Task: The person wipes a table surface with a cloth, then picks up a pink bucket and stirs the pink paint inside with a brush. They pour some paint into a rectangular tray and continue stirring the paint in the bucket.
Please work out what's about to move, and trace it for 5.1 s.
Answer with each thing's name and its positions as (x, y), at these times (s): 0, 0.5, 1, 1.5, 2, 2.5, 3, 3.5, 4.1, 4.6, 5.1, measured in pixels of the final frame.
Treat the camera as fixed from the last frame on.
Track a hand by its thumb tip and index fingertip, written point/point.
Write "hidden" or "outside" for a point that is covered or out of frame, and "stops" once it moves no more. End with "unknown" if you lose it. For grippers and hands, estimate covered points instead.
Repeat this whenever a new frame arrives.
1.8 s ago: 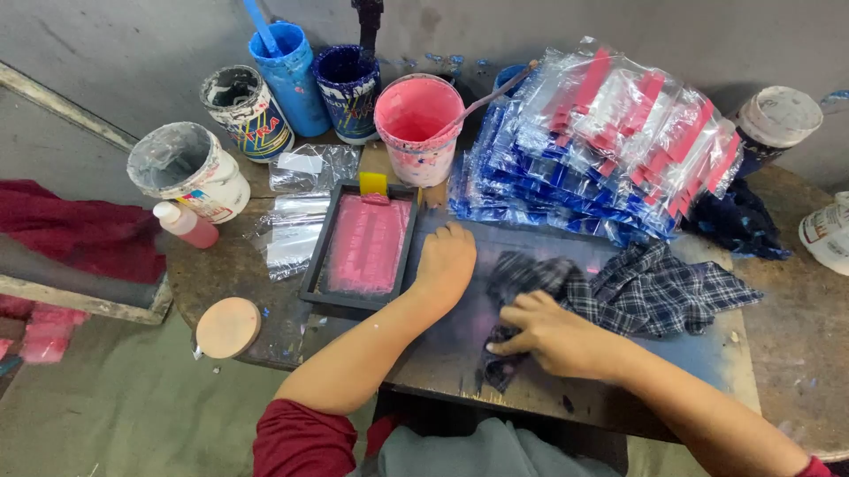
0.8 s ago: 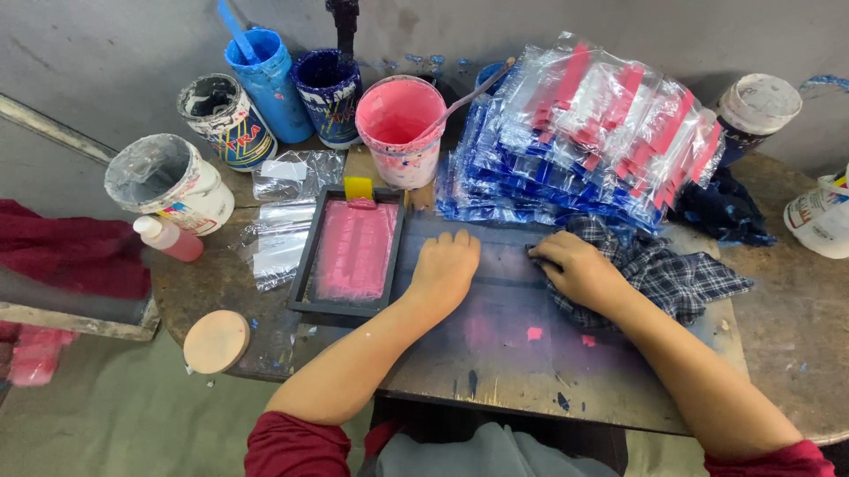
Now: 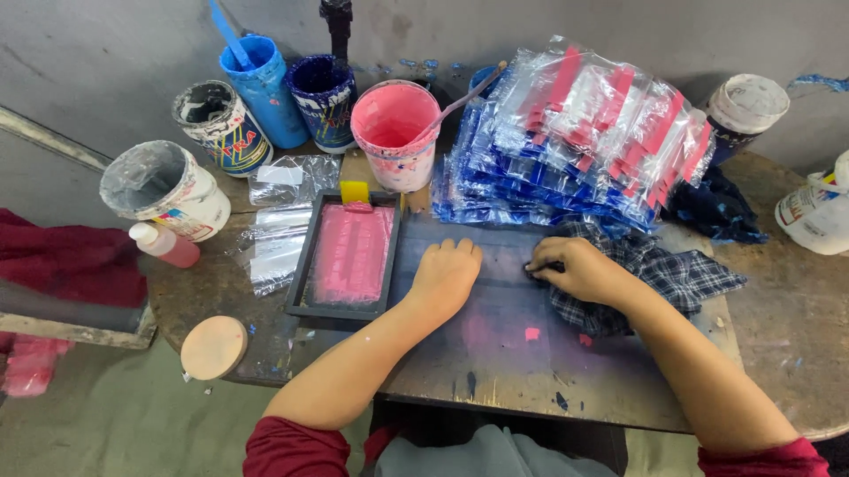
dark plaid cloth: (643, 276) (646, 277) (643, 279) (617, 287) (612, 290) (630, 287) (631, 292) (636, 294) stops
left hand: (457, 265)/(465, 267) (458, 266)/(465, 266) (457, 259)/(462, 265) (458, 258)/(465, 259) (459, 258)/(463, 260) (454, 266)/(467, 260) (492, 272)/(499, 270) (494, 272)/(501, 267) (485, 274)/(501, 267) (496, 272)/(500, 268) (495, 270)/(499, 268)
right hand: (536, 273)/(527, 270) (537, 270)/(533, 266) (523, 262)/(520, 258) (484, 323)/(484, 322) (481, 348)/(478, 348) (522, 308)/(518, 307) (541, 349)/(531, 343) (544, 356)/(535, 346) (543, 355)/(536, 338) (542, 331)/(535, 320) (536, 338)/(525, 326)

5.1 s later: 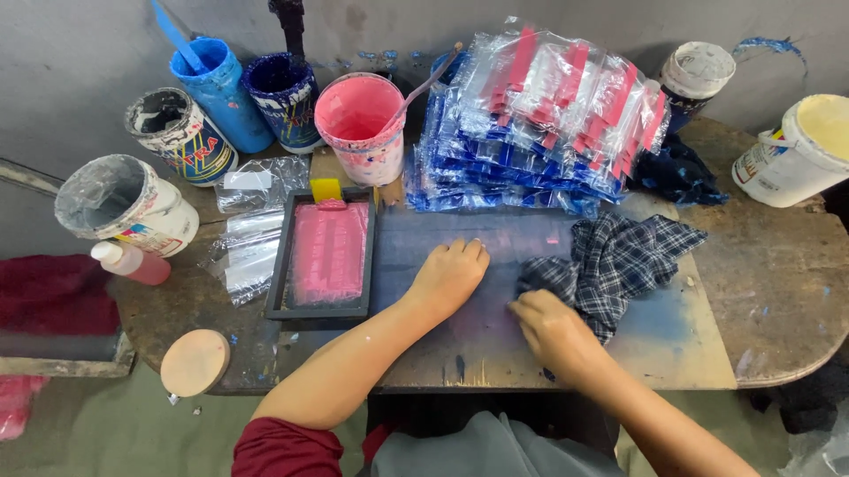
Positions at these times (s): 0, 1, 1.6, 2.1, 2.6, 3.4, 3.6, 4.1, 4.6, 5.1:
dark plaid cloth: (614, 262) (647, 233) (647, 234) (646, 233) (639, 255) stops
right hand: (521, 319)/(510, 309) (556, 245)/(553, 240) (555, 251)/(551, 244) (559, 238)/(558, 231) (582, 335)/(571, 324) (569, 318)/(563, 308) (566, 310)/(558, 298) (570, 319)/(561, 308) (578, 335)/(566, 328) (581, 317)/(567, 307)

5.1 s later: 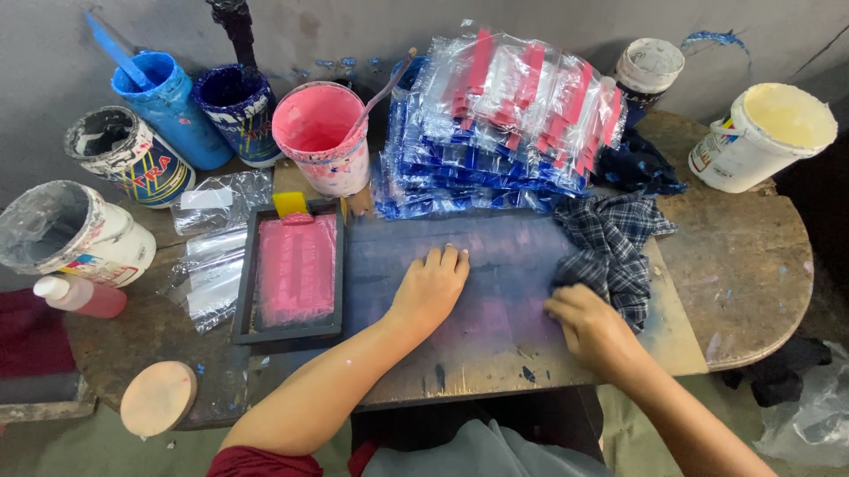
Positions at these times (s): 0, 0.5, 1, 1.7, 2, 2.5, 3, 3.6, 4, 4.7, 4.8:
dark plaid cloth: (610, 252) (617, 230) (620, 219) (626, 216) (625, 212) (618, 237) (626, 214) (624, 245) (622, 235) (613, 233) (610, 242)
right hand: (558, 313)/(544, 305) (584, 272)/(576, 268) (569, 251)/(567, 250) (571, 239)/(567, 238) (572, 239)/(565, 238) (589, 314)/(582, 308) (559, 218)/(554, 216) (593, 335)/(582, 325) (579, 277)/(577, 271) (543, 282)/(539, 278) (550, 312)/(540, 307)

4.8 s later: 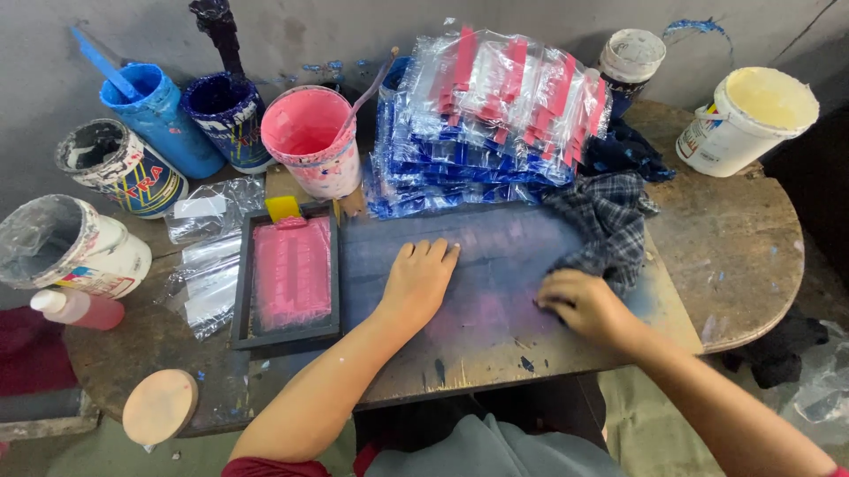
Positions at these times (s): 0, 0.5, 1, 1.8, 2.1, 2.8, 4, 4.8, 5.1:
dark plaid cloth: (600, 231) (601, 230) (600, 239) (614, 212) (612, 211) (612, 232) (604, 222) (586, 219) (572, 209)
left hand: (436, 267)/(455, 251) (436, 267)/(454, 251) (429, 274)/(453, 245) (434, 268)/(454, 251) (433, 269)/(454, 252) (428, 274)/(451, 245) (435, 267)/(447, 256) (405, 249)/(421, 241) (387, 248)/(403, 233)
right hand: (545, 303)/(534, 298) (533, 286)/(524, 278) (549, 334)/(540, 327) (556, 240)/(551, 237) (556, 243)/(550, 239) (580, 324)/(572, 315) (549, 290)/(540, 293) (472, 261)/(463, 259) (449, 228)/(443, 227)

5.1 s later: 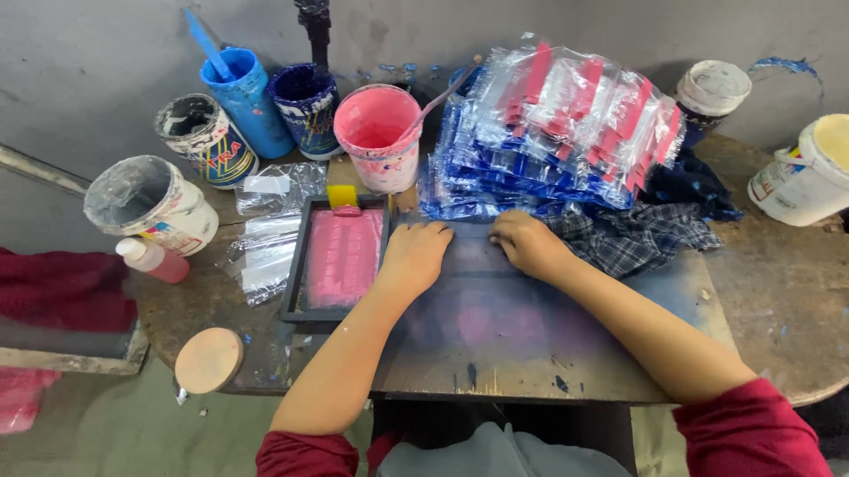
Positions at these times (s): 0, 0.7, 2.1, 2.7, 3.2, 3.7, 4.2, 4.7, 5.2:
dark plaid cloth: (626, 236) (593, 263) (522, 277) (564, 271) (731, 247) (815, 274) (780, 296) stops
left hand: (433, 247)/(450, 236) (430, 245)/(450, 235) (418, 226)/(418, 227) (405, 228)/(417, 229) (408, 235)/(417, 228) (481, 271)/(498, 263) (371, 268)/(379, 254) (246, 262)/(221, 256) (241, 246)/(230, 239)
right hand: (496, 237)/(490, 235) (471, 284)/(468, 289) (427, 301)/(423, 308) (482, 325)/(453, 320) (674, 279)/(648, 263) (725, 280)/(722, 251) (502, 271)/(488, 264) (295, 257)/(291, 257) (270, 242)/(243, 219)

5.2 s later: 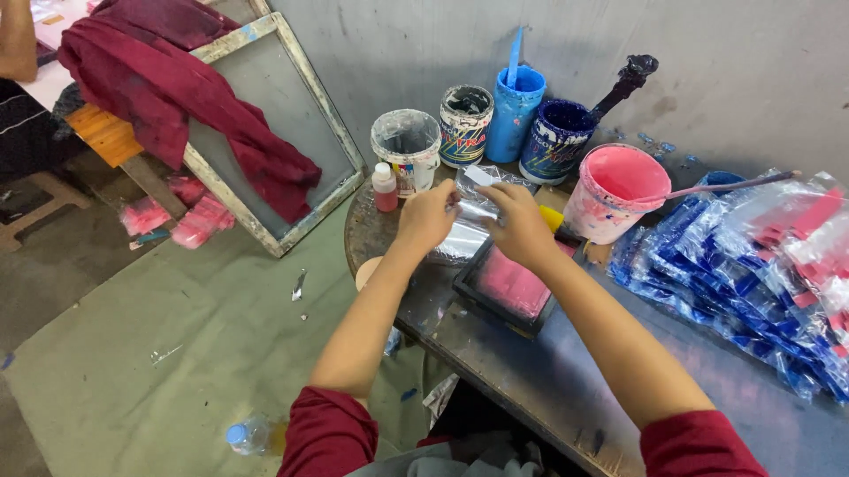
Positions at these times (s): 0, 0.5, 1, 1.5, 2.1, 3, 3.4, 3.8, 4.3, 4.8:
strip of clear plastic bags: (471, 205) (468, 205) (503, 198) (647, 302) (650, 365) stops
pink paint bucket: (614, 193) (614, 193) (614, 193) (614, 193) (614, 193) (614, 193) (617, 194) (641, 184) (773, 256) (799, 288)
long paint stirring brush: (714, 188) (714, 188) (714, 188) (714, 188) (714, 188) (714, 188) (714, 188) (744, 197) outside outside
left hand: (457, 210)/(455, 200) (460, 217)/(461, 207) (453, 200)/(455, 195) (555, 239)/(573, 226) (593, 316)/(637, 290) (586, 254)/(581, 201) (592, 236)/(570, 187) (616, 237)/(598, 176) (747, 320)/(722, 217) (780, 339)/(756, 243)
right hand: (482, 219)/(478, 192) (485, 200)/(478, 201) (564, 197)/(554, 192) (795, 319)/(787, 298) (820, 439)/outside (750, 368)/(753, 325) (647, 247)/(659, 214) (658, 247)/(670, 208) (730, 347)/(764, 307) outside

